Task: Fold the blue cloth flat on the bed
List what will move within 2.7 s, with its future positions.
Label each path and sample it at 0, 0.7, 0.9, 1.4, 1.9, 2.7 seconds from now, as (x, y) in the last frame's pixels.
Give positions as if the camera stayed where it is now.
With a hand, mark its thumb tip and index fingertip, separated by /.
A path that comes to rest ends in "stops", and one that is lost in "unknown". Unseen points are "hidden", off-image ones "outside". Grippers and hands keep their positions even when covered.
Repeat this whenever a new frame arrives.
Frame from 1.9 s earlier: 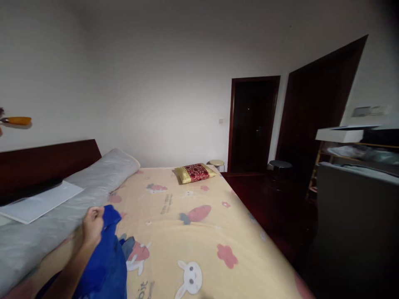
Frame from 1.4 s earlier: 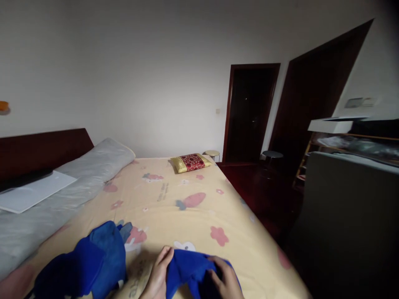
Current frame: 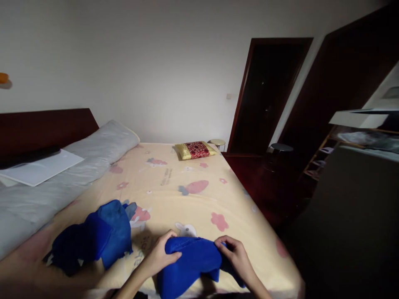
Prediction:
royal blue cloth: (192, 261) (188, 261) (188, 263) (189, 266) (186, 253) (203, 244)
left hand: (178, 251)/(177, 242) (175, 233)/(174, 240) (175, 238)/(172, 241) (161, 235)/(166, 235) (159, 223)/(158, 222) (146, 227)/(139, 230)
right hand: (215, 240)/(215, 245) (215, 240)/(217, 247) (217, 239)/(218, 246) (212, 248)/(211, 254) (210, 254)/(212, 253) (275, 220)/(276, 217)

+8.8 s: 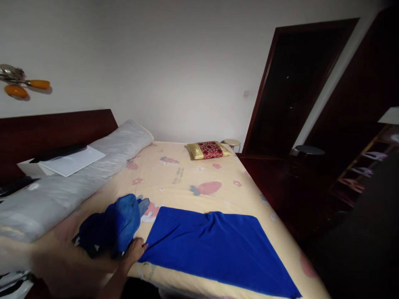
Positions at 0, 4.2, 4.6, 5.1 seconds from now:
royal blue cloth: (212, 247) (211, 246) (212, 247) (208, 239)
left hand: (146, 243)/(144, 248) (146, 243)/(144, 248) (141, 245)/(143, 247) (156, 214)/(153, 211)

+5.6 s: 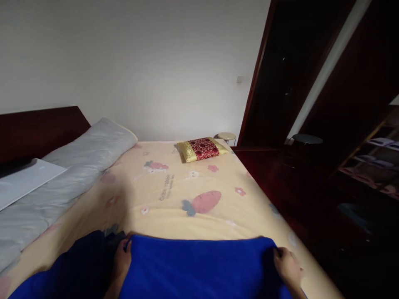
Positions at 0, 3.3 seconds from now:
royal blue cloth: (201, 271) (202, 262)
left hand: (129, 241)/(133, 243) (167, 259)/(170, 244)
right hand: (275, 247)/(273, 251) (234, 266)/(233, 248)

